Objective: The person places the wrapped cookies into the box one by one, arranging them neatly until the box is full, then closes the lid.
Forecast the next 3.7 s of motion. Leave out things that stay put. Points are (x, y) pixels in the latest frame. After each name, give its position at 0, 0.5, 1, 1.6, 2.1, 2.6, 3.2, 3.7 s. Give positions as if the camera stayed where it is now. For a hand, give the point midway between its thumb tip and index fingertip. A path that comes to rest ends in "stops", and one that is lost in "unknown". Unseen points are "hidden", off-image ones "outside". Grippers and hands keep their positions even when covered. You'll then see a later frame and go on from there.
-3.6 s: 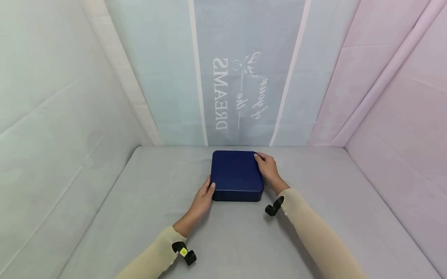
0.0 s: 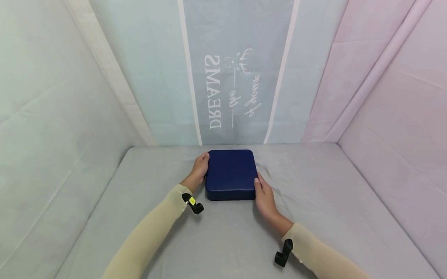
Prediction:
dark blue square tin box with lid: (231, 174) (231, 174) (231, 174) (231, 173) (231, 172) (237, 177) (242, 186) (242, 188)
left hand: (211, 153) (212, 153) (211, 152) (210, 153) (210, 161) (215, 165) (219, 176) (219, 178)
right hand: (261, 176) (261, 176) (261, 175) (260, 172) (258, 168) (266, 174) (272, 181) (272, 182)

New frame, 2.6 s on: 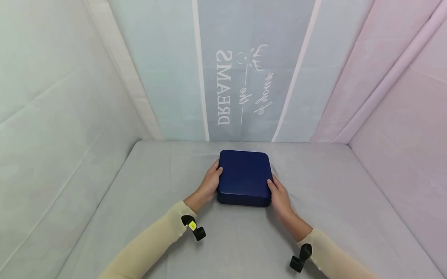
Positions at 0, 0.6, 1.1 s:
dark blue square tin box with lid: (244, 177) (249, 186) (249, 188)
left hand: (223, 164) (226, 175) (226, 177)
right hand: (274, 176) (280, 183) (280, 184)

